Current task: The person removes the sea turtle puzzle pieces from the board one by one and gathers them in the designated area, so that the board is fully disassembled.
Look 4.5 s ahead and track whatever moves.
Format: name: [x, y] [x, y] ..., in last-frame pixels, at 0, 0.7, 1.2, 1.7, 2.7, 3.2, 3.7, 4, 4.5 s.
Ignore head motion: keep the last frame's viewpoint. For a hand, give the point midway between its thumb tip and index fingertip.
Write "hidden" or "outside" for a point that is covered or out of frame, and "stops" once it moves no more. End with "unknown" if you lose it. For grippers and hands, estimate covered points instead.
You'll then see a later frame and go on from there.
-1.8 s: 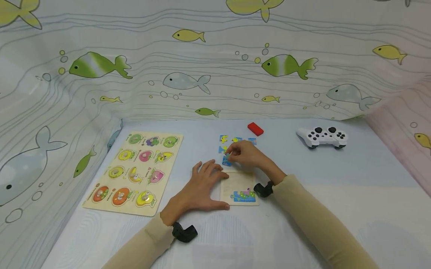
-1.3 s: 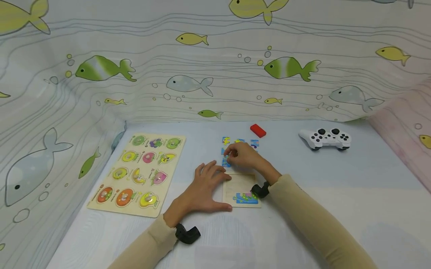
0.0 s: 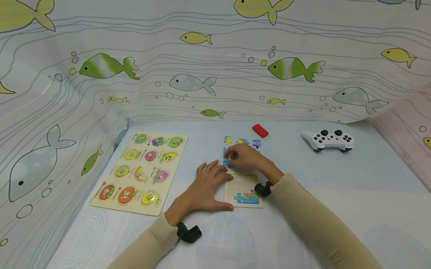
right hand: [223, 162] [222, 162] [235, 164] [243, 182] [239, 192] stops

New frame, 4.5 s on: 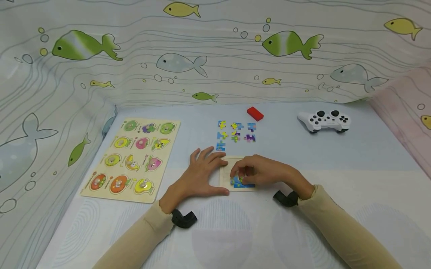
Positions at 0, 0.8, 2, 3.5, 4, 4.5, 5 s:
blue and green edge puzzle piece: [238, 181] [236, 174] [237, 151] [236, 150] stops
right hand: [233, 181] [234, 173] [236, 151] stops

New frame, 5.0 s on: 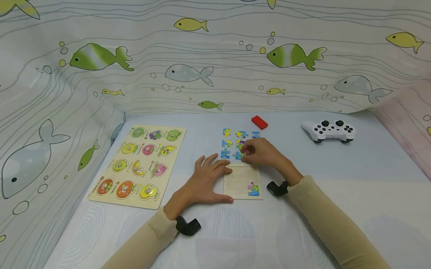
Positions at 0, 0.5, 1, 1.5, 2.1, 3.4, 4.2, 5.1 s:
right hand: [238, 158] [239, 158] [243, 174] [246, 187] [247, 192] [250, 192] [248, 193] [249, 195]

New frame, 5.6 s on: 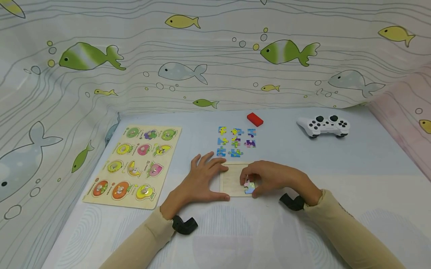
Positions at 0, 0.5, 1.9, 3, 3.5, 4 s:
blue, green and pink corner puzzle piece: [250, 187] [249, 186] [255, 159] [255, 156] [254, 155] hidden
right hand: [244, 193] [244, 191] [249, 163] [249, 160] [249, 159] unknown

